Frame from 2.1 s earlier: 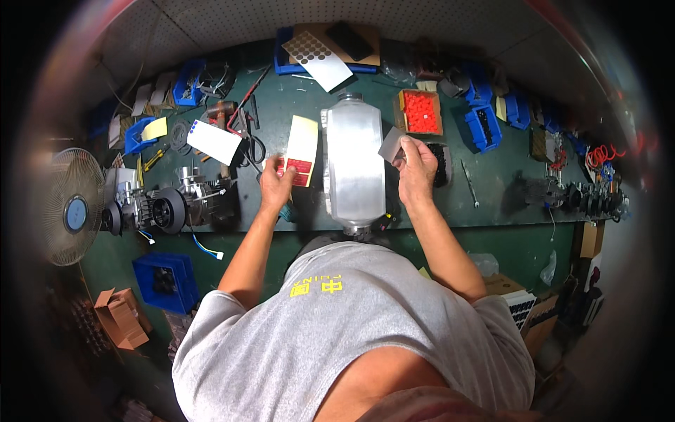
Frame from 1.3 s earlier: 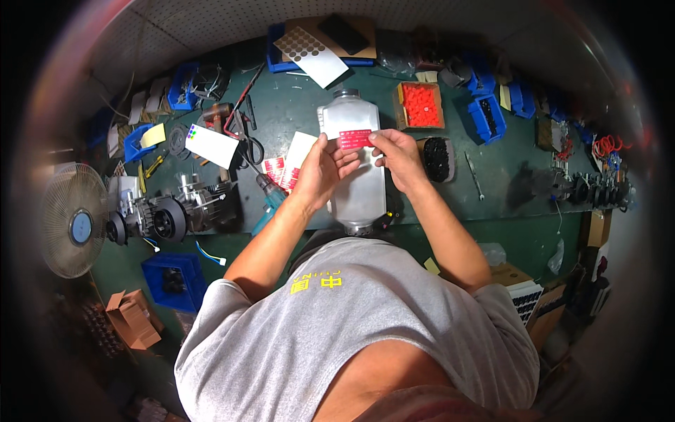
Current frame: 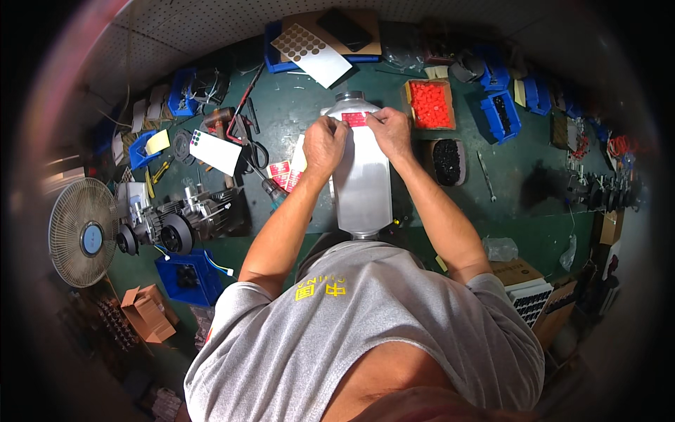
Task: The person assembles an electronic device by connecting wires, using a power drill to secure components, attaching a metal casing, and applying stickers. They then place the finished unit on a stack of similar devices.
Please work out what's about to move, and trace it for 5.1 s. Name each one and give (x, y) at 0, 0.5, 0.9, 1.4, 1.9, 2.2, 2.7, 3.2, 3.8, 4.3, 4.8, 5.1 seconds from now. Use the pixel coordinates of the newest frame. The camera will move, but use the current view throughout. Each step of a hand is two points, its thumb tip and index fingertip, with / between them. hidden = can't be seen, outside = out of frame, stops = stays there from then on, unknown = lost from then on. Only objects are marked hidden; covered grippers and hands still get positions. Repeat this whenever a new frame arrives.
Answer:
white sheet with many round holographic stickers: (312, 55) (312, 55) (312, 55) (312, 55) (312, 55) (312, 55) (309, 55) (365, 143) (444, 233) (453, 246) (459, 241) (449, 232)
round gold holographic sticker: hidden hidden hidden hidden hidden hidden hidden hidden hidden (446, 177) (439, 176) (430, 169)
left hand: (345, 124)/(337, 131) (346, 124)/(337, 131) (346, 125)/(337, 131) (339, 127)/(330, 116) (365, 141)/(362, 119) (310, 100)/(300, 92) (318, 60)/(312, 60) (351, 149)/(352, 136) (419, 209)/(421, 200) (433, 218)/(440, 182) (435, 218)/(440, 184) (419, 222)/(420, 184)
right hand: (369, 117)/(373, 118) (368, 116)/(372, 119) (369, 116)/(373, 118) (392, 117)/(396, 122) (423, 198)/(425, 205) (426, 218)/(427, 224) (437, 245)/(438, 252) (402, 165)/(409, 143) (435, 201)/(428, 194) (452, 179)/(447, 177) (448, 178)/(438, 173) (436, 170)/(429, 166)

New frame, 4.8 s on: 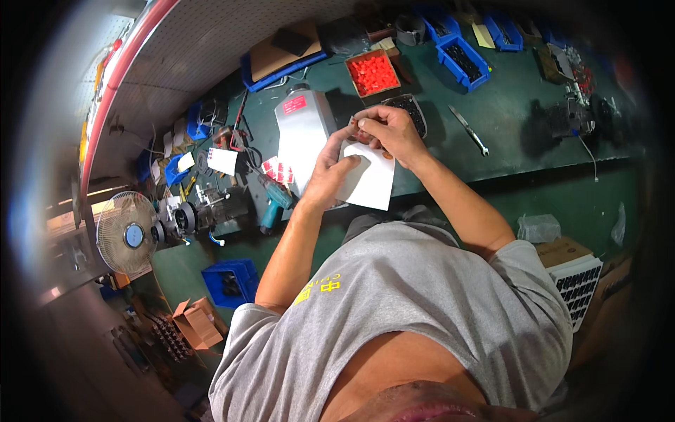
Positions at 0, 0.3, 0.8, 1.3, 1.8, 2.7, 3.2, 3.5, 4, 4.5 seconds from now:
silver metal-cased device: (306, 139) (306, 139) (306, 139) (310, 147) (322, 144) (314, 147) (307, 148) stops
red rectangular label: (294, 104) (294, 104) (294, 104) (295, 105) (321, 98) hidden hidden hidden hidden hidden
white sheet with many round holographic stickers: (366, 169) (355, 164) (266, 222) (341, 217) (299, 214) (357, 216) (316, 227) (317, 229) (281, 190) (288, 152)
round gold holographic sticker: (356, 122) (360, 123) (347, 156) (332, 102) (305, 81) (284, 86) (319, 155) stops
left hand: (359, 160)/(358, 129) (344, 168)/(340, 135) (259, 221)/(262, 219) (337, 209)/(323, 214) (349, 202)/(346, 202) (329, 202)/(352, 205) (305, 219)/(321, 224) (310, 221)/(315, 227) (289, 198)/(291, 166) (299, 185)/(315, 159)
right hand: (364, 121)/(358, 121) (364, 122)/(359, 121) (350, 155)/(350, 150) (335, 101)/(332, 100) (308, 76)/(306, 76) (289, 80)/(289, 79) (326, 153)/(332, 143) (326, 156)/(334, 145) stops

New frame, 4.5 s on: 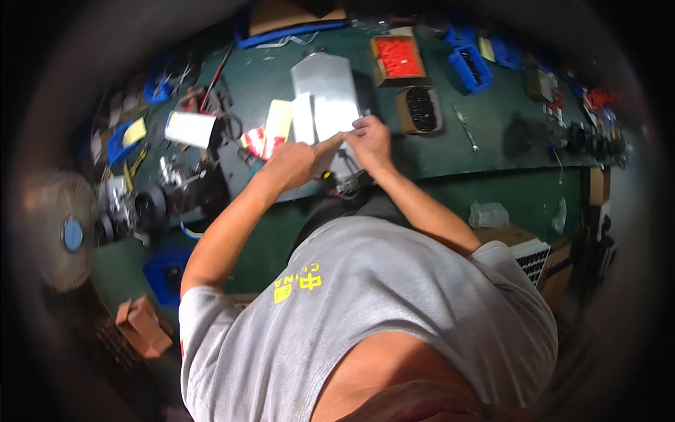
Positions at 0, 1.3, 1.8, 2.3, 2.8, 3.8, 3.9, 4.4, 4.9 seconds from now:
white sheet with many round holographic stickers: (305, 121) (441, 102) (454, 91) (450, 99) stops
white sheet with a few oval holographic stickers: (190, 129) (190, 129) (190, 129) (205, 112) (311, 103) (335, 133) (333, 130) (338, 152) (338, 151)
oval silvery holographic sticker: hidden hidden hidden hidden hidden (331, 88) (329, 87) (347, 66) (334, 68)
left hand: (313, 163)/(338, 134) (393, 151)/(386, 112) (244, 138)/(230, 139) (229, 124)/(219, 114) (295, 169)/(286, 135) (332, 104)/(330, 94) (330, 104)/(331, 95) (323, 113)/(326, 64) (331, 111)/(330, 69)
right hand: (345, 134)/(352, 127) (457, 120)/(459, 106) (463, 112)/(470, 102) (380, 117)/(376, 110) (341, 99)/(339, 85) (343, 95)/(342, 81) (343, 92)/(343, 81) (359, 69)/(358, 67) (341, 66)/(338, 58)

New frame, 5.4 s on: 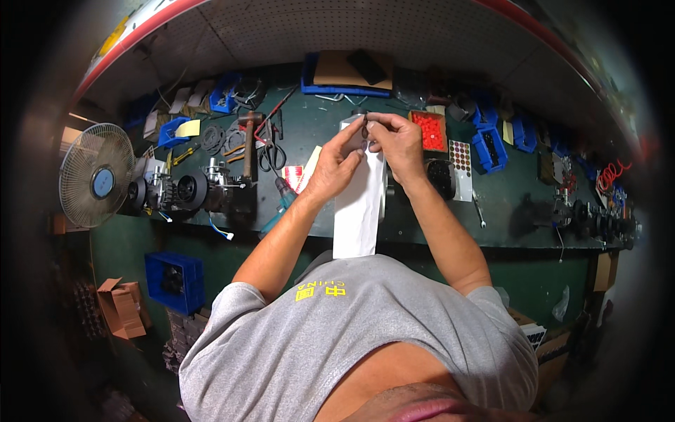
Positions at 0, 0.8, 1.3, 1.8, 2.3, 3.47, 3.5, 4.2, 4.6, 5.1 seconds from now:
silver metal-cased device: (383, 184) (383, 184) (383, 184) (383, 184) (383, 184) (365, 167) (368, 168) (436, 230) (444, 232) (495, 277)
round gold holographic sticker: (366, 186) (366, 186) (366, 186) (366, 186) (366, 186) (364, 188) (363, 188) (389, 229) (405, 221) hidden
white sheet with a few oval holographic stickers: (359, 192) (300, 154) (321, 137) stops
oval silvery holographic sticker: (365, 122) (373, 157) (370, 168) (370, 167) (371, 166) (360, 170) (360, 170) (391, 225) (399, 217) hidden
left hand: (360, 152)/(364, 119) (285, 133)/(261, 104) (320, 212)/(308, 186) (324, 219)/(315, 195) (324, 221)/(317, 198) (331, 223)/(351, 225) (330, 225)/(351, 224) (325, 231)/(317, 226) (372, 225)/(339, 215) (461, 208)/(455, 188)
right hand: (368, 125)/(368, 118) (375, 157)/(383, 147) (371, 167)/(382, 158) (372, 166)/(381, 158) (372, 166)/(381, 159) (356, 108)/(358, 106) (352, 110)/(352, 111) (420, 207)/(412, 209) (410, 208)/(402, 210) (500, 216)/(473, 216)

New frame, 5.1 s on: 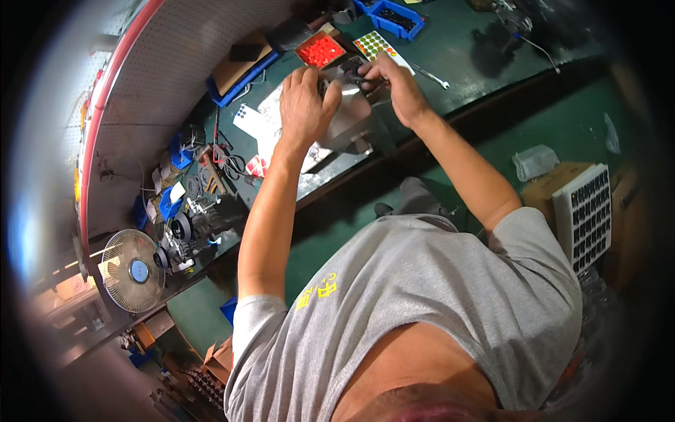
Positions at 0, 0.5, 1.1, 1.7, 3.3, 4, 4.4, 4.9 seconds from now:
silver metal-cased device: (340, 111) (349, 121) (352, 121) (349, 118) (296, 264) (286, 374) (315, 390) outside
round gold holographic sticker: hidden hidden hidden hidden hidden (279, 378) (312, 395) outside
left hand: (336, 86)/(323, 76) (339, 84)/(323, 77) (341, 82)/(326, 76) (339, 84)/(325, 77) (260, 312)/(255, 306) (309, 405)/(305, 401) (340, 410)/(340, 406) outside
right hand: (383, 57)/(364, 81) (408, 129)/(409, 128) (390, 158)/(385, 163) (368, 154)/(378, 157) (314, 184)/(319, 191) (235, 326)/(236, 324) (267, 359)/(270, 359) (328, 418)/(329, 417)

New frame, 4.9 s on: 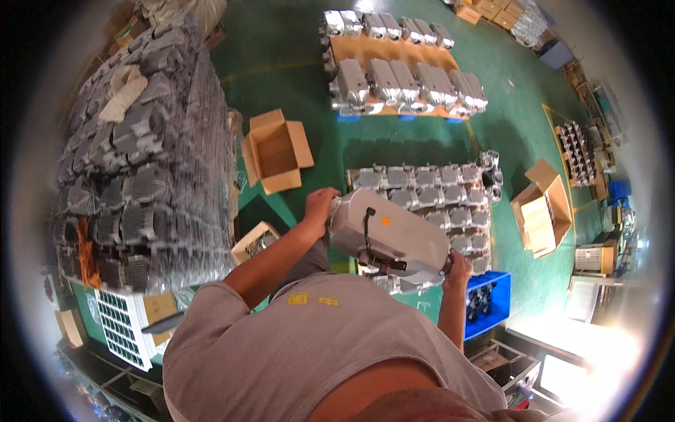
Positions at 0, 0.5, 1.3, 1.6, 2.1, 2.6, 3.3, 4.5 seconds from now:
silver metal-cased device: (389, 235) (368, 125) (362, 73) (363, 68) (359, 56) (361, 34) (358, 53) (360, 70)
round gold holographic sticker: (385, 222) (363, 115) (352, 65) (353, 62) (350, 53) (349, 35) (351, 56) (355, 73)
oval silvery holographic sticker: hidden hidden (367, 68) (367, 64) (363, 47) (360, 34) (361, 54) (366, 72)
left hand: (334, 192)/(339, 196) (316, 96)/(320, 101) (319, 60)/(322, 65) (323, 60)/(325, 64) (324, 50)/(327, 53) (328, 38)/(331, 39) (330, 50)/(333, 52) (330, 68)/(331, 72)
right hand: (454, 250)/(451, 255) (430, 137)/(428, 141) (403, 73)/(401, 76) (402, 66)/(401, 69) (394, 55)/(394, 59) (389, 25)/(389, 26) (387, 47)/(387, 48) (388, 65)/(389, 68)

